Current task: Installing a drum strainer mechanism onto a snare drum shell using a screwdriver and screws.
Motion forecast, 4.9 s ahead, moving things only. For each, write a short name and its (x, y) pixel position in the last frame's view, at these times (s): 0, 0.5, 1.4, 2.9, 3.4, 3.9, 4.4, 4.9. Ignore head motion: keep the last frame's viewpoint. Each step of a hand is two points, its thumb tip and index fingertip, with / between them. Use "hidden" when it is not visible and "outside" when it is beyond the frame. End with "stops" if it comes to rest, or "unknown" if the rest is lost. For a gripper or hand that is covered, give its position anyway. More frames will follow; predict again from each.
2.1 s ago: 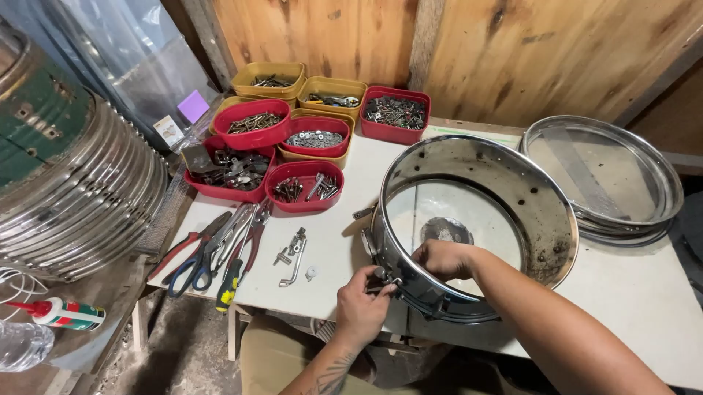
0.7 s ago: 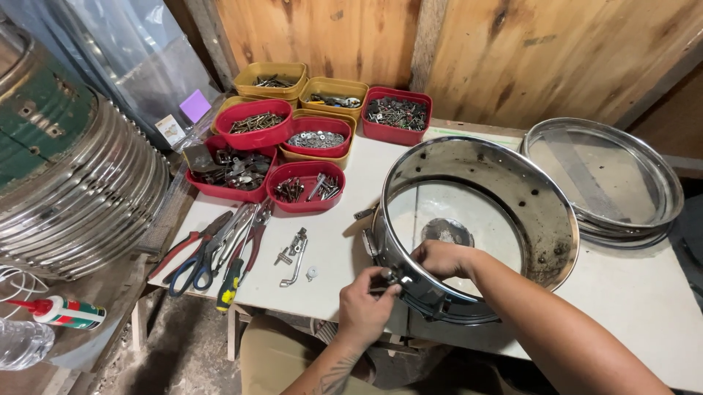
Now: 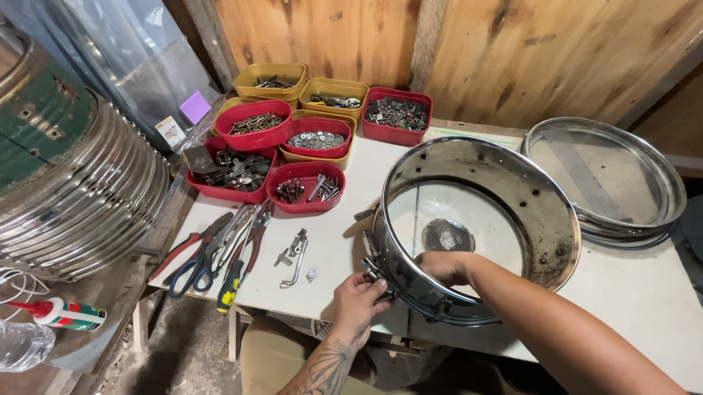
right hand: (417, 282)/(413, 290) (416, 279)/(417, 287) (423, 272)/(420, 266) (418, 281)/(412, 289) (418, 276)/(413, 284) (418, 277)/(414, 287) (426, 279)/(421, 288) (425, 279)/(419, 288)

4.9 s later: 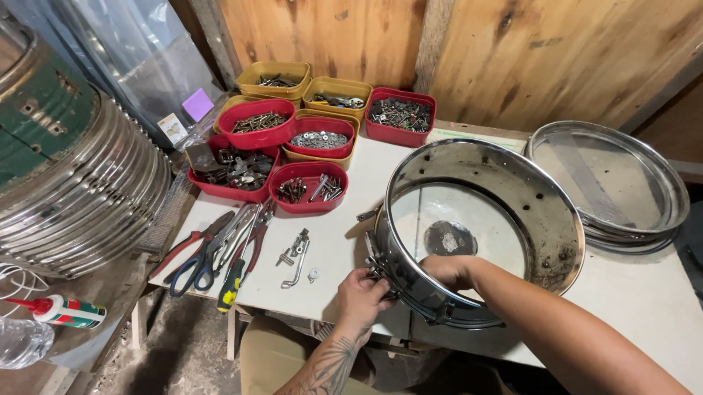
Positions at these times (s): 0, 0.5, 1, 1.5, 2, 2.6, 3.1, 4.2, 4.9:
chrome drum strainer mechanism: (379, 272) (378, 271) (378, 272) (378, 274) (384, 281) (395, 287) (398, 288) stops
left hand: (386, 283)/(371, 271) (385, 282)/(370, 270) (386, 282)/(371, 270) (387, 284)/(375, 269) (398, 291)/(384, 270) (405, 300)/(402, 276) (408, 299)/(402, 274) (409, 299)/(406, 284) (409, 300)/(405, 284)

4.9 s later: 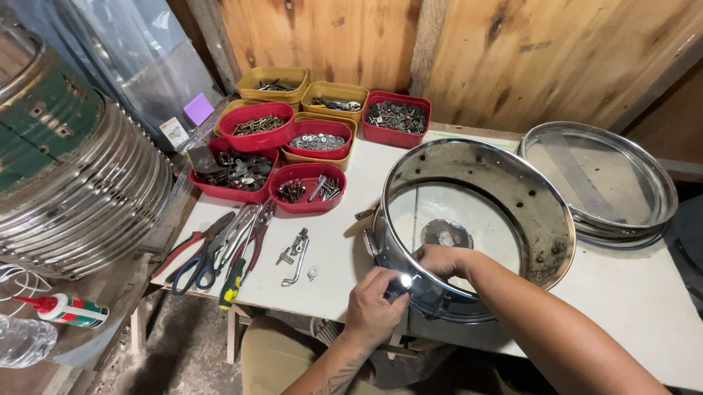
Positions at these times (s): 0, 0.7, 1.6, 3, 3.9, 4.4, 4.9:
chrome drum strainer mechanism: (399, 285) (399, 285) (379, 275) (395, 283) (374, 270) stops
left hand: (407, 293)/(403, 278) (409, 293)/(404, 279) (395, 281)/(377, 262) (407, 291)/(399, 268) (386, 276)/(372, 267) stops

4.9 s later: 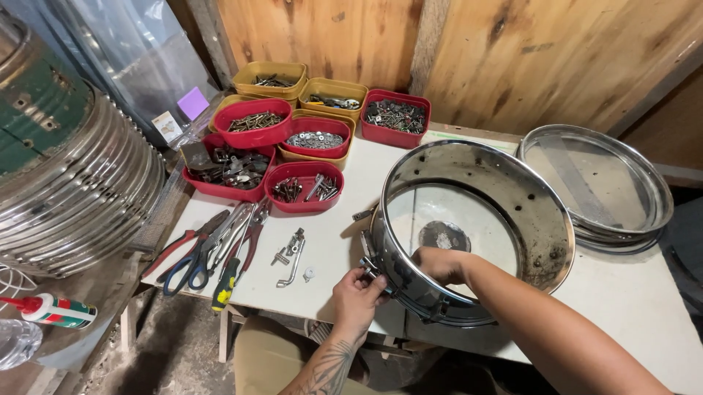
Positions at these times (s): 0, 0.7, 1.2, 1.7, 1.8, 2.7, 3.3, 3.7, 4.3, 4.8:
left hand: (384, 280)/(372, 270) (388, 280)/(374, 272) (384, 281)/(361, 266) (385, 284)/(382, 276) (385, 283)/(381, 275) (383, 296)/(378, 274) (385, 296)/(377, 274) (387, 297)/(377, 275) (386, 298)/(378, 269) (379, 293)/(382, 273)
right hand: (416, 282)/(413, 285) (414, 282)/(412, 286) (419, 267)/(410, 267) (420, 280)/(417, 285) (418, 283)/(414, 288) (414, 285)/(415, 287) (414, 286)/(419, 284) (415, 272)/(408, 277) (430, 272)/(408, 271) (418, 285)/(417, 286)

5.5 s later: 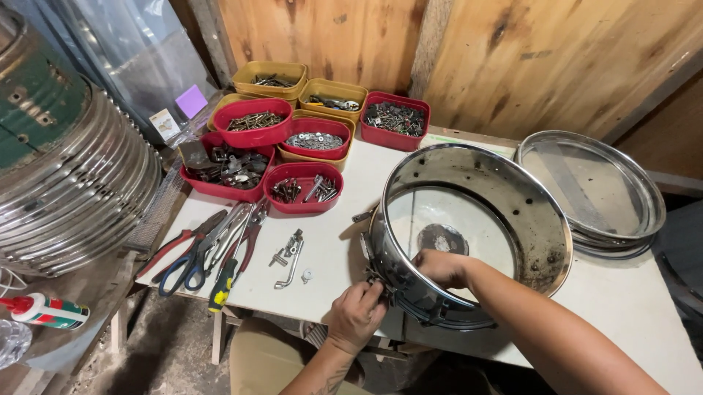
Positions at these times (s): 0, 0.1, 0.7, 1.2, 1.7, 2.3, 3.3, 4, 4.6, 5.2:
chrome drum strainer mechanism: (377, 282) (377, 282) (365, 293) (375, 277) (377, 278) (389, 284) (375, 277) stops
left hand: (376, 298)/(380, 286) (375, 297)/(381, 285) (377, 299)/(370, 291) (388, 283)/(380, 280) (391, 286)/(383, 282) (400, 294)/(390, 284) (387, 287)/(368, 270) (388, 287)/(370, 272) stops
right hand: (414, 281)/(412, 275) (415, 283)/(414, 287) (412, 286)/(409, 288) (412, 287)/(410, 289) (414, 287)/(409, 290) (415, 288)/(410, 288) (418, 284)/(412, 286) (432, 280)/(415, 284) (421, 291)/(420, 284) (423, 289)/(413, 279)

